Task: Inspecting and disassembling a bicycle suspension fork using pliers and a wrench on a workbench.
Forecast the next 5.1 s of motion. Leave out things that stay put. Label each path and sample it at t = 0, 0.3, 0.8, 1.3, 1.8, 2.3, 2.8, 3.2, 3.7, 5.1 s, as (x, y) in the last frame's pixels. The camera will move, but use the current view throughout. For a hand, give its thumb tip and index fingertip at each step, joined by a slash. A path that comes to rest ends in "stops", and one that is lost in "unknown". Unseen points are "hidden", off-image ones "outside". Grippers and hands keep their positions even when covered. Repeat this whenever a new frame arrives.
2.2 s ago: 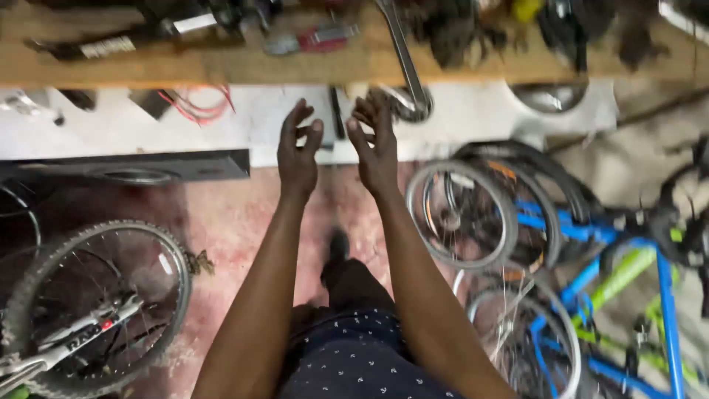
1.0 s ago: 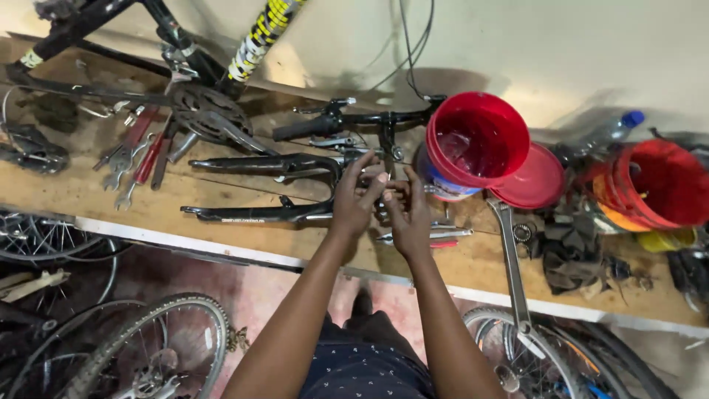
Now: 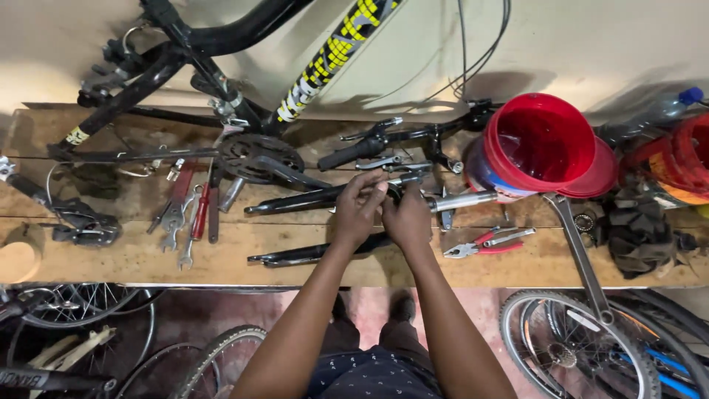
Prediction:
black bicycle suspension fork: (371, 222) (367, 220) (377, 215) (364, 181) (362, 132) (424, 127) (436, 144) (448, 151) (440, 148) (422, 175)
left hand: (385, 185)/(380, 172) (368, 184)/(366, 170) (318, 194)/(312, 182) (270, 176)/(167, 171) (364, 159)/(363, 172) (439, 196)/(432, 166) (500, 200)/(483, 180) (529, 193)/(497, 191) (515, 195)/(487, 195) (521, 231)/(495, 219)
right hand: (384, 196)/(400, 191) (390, 195)/(401, 190) (405, 201)/(416, 201) (428, 191)/(432, 198) (413, 168)/(401, 193) (456, 187)/(450, 190) (543, 181)/(528, 106) (536, 192)/(521, 178) (530, 187)/(512, 175) (530, 247)/(500, 220)

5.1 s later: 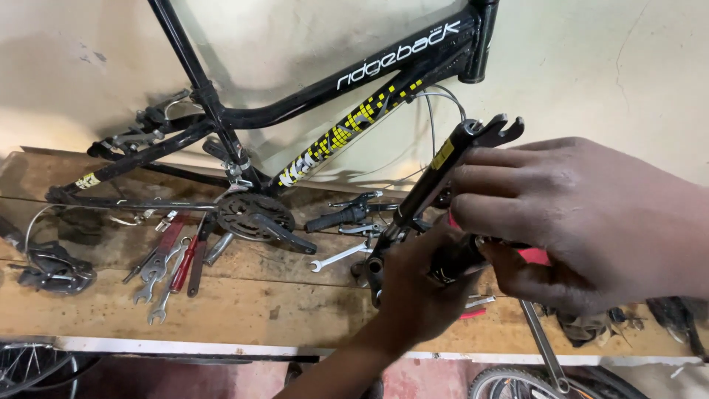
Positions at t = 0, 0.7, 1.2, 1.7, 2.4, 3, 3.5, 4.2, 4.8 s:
black bicycle suspension fork: (421, 216) (367, 279) (313, 312) (319, 322) (338, 324) (339, 311) (340, 313) stops
left hand: (486, 259)/(469, 252) (383, 348)/(392, 291) (358, 341)/(366, 331) (376, 347)/(380, 335) (402, 342)/(422, 328) (406, 338)/(418, 332) stops
right hand: (494, 256)/(475, 240) (499, 324)/(496, 305) (451, 353)/(450, 351) (449, 352)/(445, 348) (449, 347)/(449, 339) (448, 343)/(448, 342) (449, 340)/(450, 342) (454, 333)/(452, 341) (455, 329)/(450, 342)

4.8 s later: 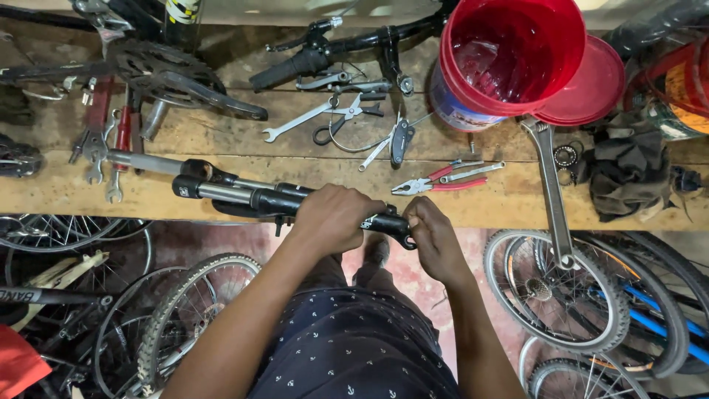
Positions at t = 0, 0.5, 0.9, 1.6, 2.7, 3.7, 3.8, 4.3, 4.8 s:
red-handled pliers: (435, 183) (435, 183) (435, 183) (435, 183) (435, 183) (430, 183) (430, 183) (448, 175) (448, 175)
left hand: (348, 228)/(366, 221) (348, 229)/(368, 221) (349, 227)/(372, 218) (354, 228)/(369, 220) (366, 235)/(372, 219) (375, 242)/(373, 220) (374, 241)/(373, 221) (364, 236)/(367, 217) (365, 238)/(368, 219)
right hand: (413, 216)/(406, 229) (415, 218)/(411, 230) (407, 226)/(408, 233) (409, 223)/(410, 228) (435, 201)/(442, 199) (443, 189)/(430, 173) (439, 190)/(431, 175) (388, 199)/(377, 179) (368, 201)/(373, 186)

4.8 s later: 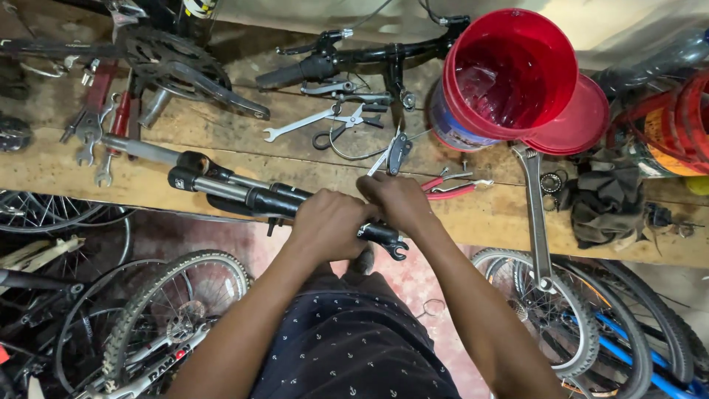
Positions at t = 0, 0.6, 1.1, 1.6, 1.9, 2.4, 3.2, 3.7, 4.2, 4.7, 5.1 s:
black-handled scissors: (347, 123) (347, 123) (347, 123) (347, 123) (347, 123) (347, 123) (347, 123) (346, 136) (342, 128) (374, 138) (425, 227)
right hand: (362, 208)/(369, 194) (422, 213)/(421, 199) (439, 215)/(439, 208) (422, 222)/(426, 216) (406, 216)/(409, 210) (370, 160)/(369, 151) (354, 129)/(352, 120) (366, 151)/(365, 143) (360, 122)/(362, 117) (388, 151)/(391, 139) (440, 239)/(439, 230)

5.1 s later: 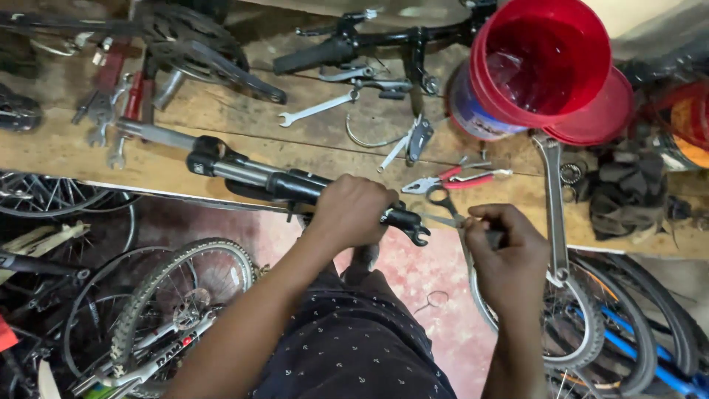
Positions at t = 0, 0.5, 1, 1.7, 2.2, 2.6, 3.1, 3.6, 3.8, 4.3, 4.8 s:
black bicycle suspension fork: (285, 185) (285, 185) (284, 185) (290, 180) (297, 181) (303, 183) (311, 186) (313, 187) (311, 186) (306, 183) (299, 186)
black-handled scissors: (452, 213) (448, 220) (422, 191) (430, 195) (436, 213) (435, 218) (436, 221) (433, 236) (434, 234) (431, 228) (424, 225)
left hand: (378, 225)/(380, 210) (376, 227)/(383, 213) (398, 237)/(405, 189) (416, 222)/(423, 186) (418, 217)/(442, 180) (430, 234)/(452, 184) (437, 236)/(453, 202) (435, 237)/(455, 199) (433, 245)/(458, 197) (432, 242)/(452, 197) (428, 244)/(444, 199)
right hand: (469, 225)/(467, 215) (452, 228)/(452, 218) (426, 185)/(433, 186) (446, 187)/(449, 199) (417, 234)/(423, 240) (406, 252)/(408, 245) (394, 257)/(406, 241) (408, 285)/(423, 253) (406, 279)/(421, 255) (403, 280)/(419, 258) (412, 198)/(402, 179)

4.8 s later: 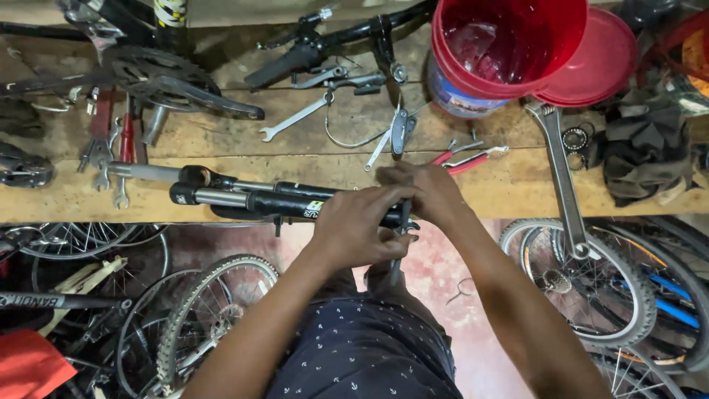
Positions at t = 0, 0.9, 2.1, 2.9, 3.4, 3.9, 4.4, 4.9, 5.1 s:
black bicycle suspension fork: (266, 203) (266, 191) (268, 196) (273, 194) (282, 209) (269, 181) (275, 192) (276, 187) (280, 188)
black-handled scissors: (403, 222) (401, 217) (387, 208) (355, 199) (378, 217) (376, 174) (381, 184) (387, 185) (387, 180)
left hand: (407, 242)/(417, 193) (402, 227)/(408, 177) (411, 212)/(401, 190) (373, 179)/(362, 202) (399, 202)/(384, 221) (396, 158)/(378, 187) (393, 170)/(387, 194) (395, 173)/(389, 198) (398, 175)/(390, 200)
right hand: (395, 194)/(381, 176) (396, 171)/(387, 158) (399, 237)/(386, 240) (402, 231)/(409, 221) (408, 229)/(412, 223) (404, 215)/(407, 220) (407, 219)/(407, 219) (408, 219)/(407, 219) (413, 221)/(408, 222)

